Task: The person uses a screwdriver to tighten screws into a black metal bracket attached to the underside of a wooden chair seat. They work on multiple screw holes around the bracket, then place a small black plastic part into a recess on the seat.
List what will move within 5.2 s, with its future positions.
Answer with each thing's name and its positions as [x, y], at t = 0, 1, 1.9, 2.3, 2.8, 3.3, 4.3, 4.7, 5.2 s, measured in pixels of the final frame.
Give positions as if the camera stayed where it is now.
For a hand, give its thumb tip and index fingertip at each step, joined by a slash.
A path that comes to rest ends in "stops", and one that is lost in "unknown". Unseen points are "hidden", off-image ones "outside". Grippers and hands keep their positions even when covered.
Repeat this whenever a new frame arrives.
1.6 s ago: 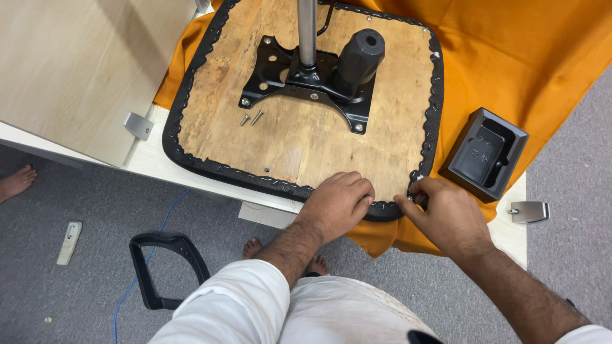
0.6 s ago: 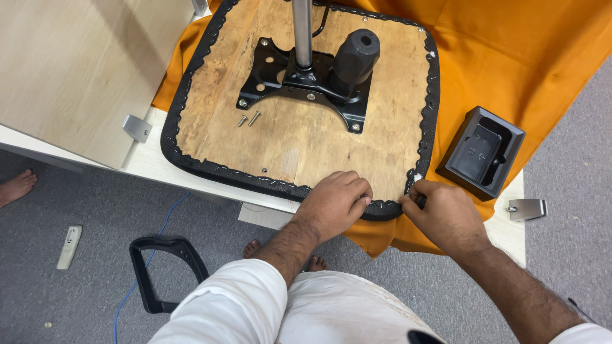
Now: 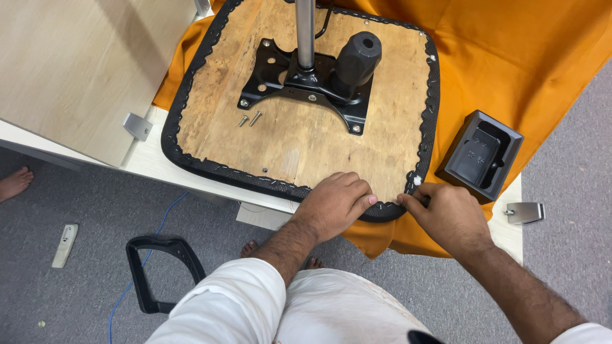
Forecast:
black-handled screwdriver: hidden hidden hidden hidden [467, 214] [341, 148] [299, 143] [325, 151] [453, 179]
bunch of silver screws: [250, 119] [250, 119] [252, 119] [253, 119] [259, 122] [267, 131] [271, 138] [282, 141] hidden
single silver screw: hidden [408, 198] hidden hidden hidden [283, 119] [253, 131] [278, 138] hidden
left hand: [375, 197]/[365, 198] [374, 199]/[365, 197] [278, 129]/[273, 119] [262, 130]/[252, 114] [255, 127]/[257, 119] [261, 119]/[273, 113] [264, 125]/[276, 114] [270, 126]/[287, 120] [199, 109]/[207, 104]
right hand: [403, 204]/[420, 212] [399, 207]/[411, 198] [402, 201]/[414, 207] [393, 198]/[406, 199] [398, 202]/[405, 200] [291, 123]/[291, 120] [270, 143]/[264, 133] [265, 123]/[267, 118] [405, 120]/[402, 122]

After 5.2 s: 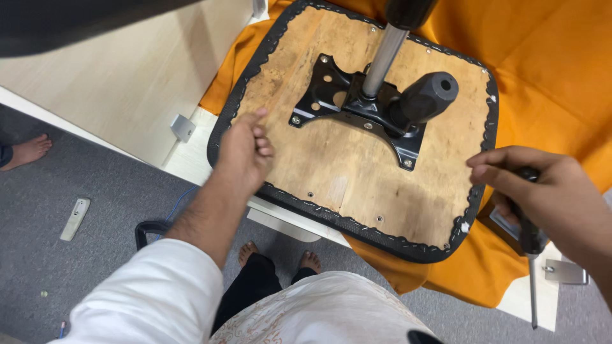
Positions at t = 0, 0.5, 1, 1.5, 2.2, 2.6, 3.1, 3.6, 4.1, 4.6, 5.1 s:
upturned office chair with wooden seat base: [361, 118] [366, 119] [369, 122] [373, 118] stops
black-handled screwdriver: [531, 247] [523, 252] [512, 264] [584, 302] hidden hidden [388, 140] [354, 76] [344, 74] [337, 71] [337, 69]
black plastic tray: [512, 222] [512, 222] [512, 222] [526, 197] [477, 185] [267, 125] [242, 96] stops
bunch of silver screws: hidden hidden hidden hidden [264, 91] [260, 112] [261, 102] [252, 104] [252, 104] hidden hidden
left hand: [260, 117]/[267, 112] [259, 97]/[231, 103] [254, 102]/[231, 101] [247, 98]/[249, 97] [273, 96]/[276, 88] [269, 124]/[269, 109] [261, 109]/[267, 91] [316, 134]/[319, 118] [292, 132]/[297, 118] [301, 123]/[311, 106] [309, 122]/[310, 114]
right hand: [486, 174]/[477, 173] [480, 171]/[492, 190] [485, 186]/[489, 204] [547, 208]/[553, 228] [509, 219]/[520, 224] [292, 141]/[312, 147] [349, 59]/[351, 74] outside/[354, 11] [335, 58]/[357, 11] [352, 48]/[352, 7] [351, 57]/[337, 20]

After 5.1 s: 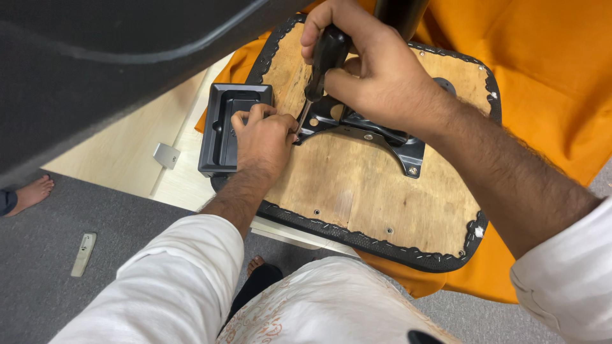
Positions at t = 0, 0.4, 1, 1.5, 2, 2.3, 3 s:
black-handled screwdriver: [316, 88] [301, 93] [291, 89] [293, 84] [294, 80] [297, 69] [301, 72]
black plastic tray: [235, 129] [235, 129] [235, 129] [235, 129] [235, 129] [235, 129] [230, 109]
left hand: [298, 135]/[298, 127] [297, 136]/[296, 127] [297, 136]/[294, 129] [285, 127]/[280, 121] [297, 123]/[293, 115] [293, 130]/[291, 121] [258, 133]/[248, 110]
right hand: [328, 75]/[309, 42] [286, 87]/[277, 45] [290, 59]/[288, 51] [340, 91]/[333, 62] [306, 42]/[302, 41] [302, 30]/[293, 29] [299, 35]/[299, 45]

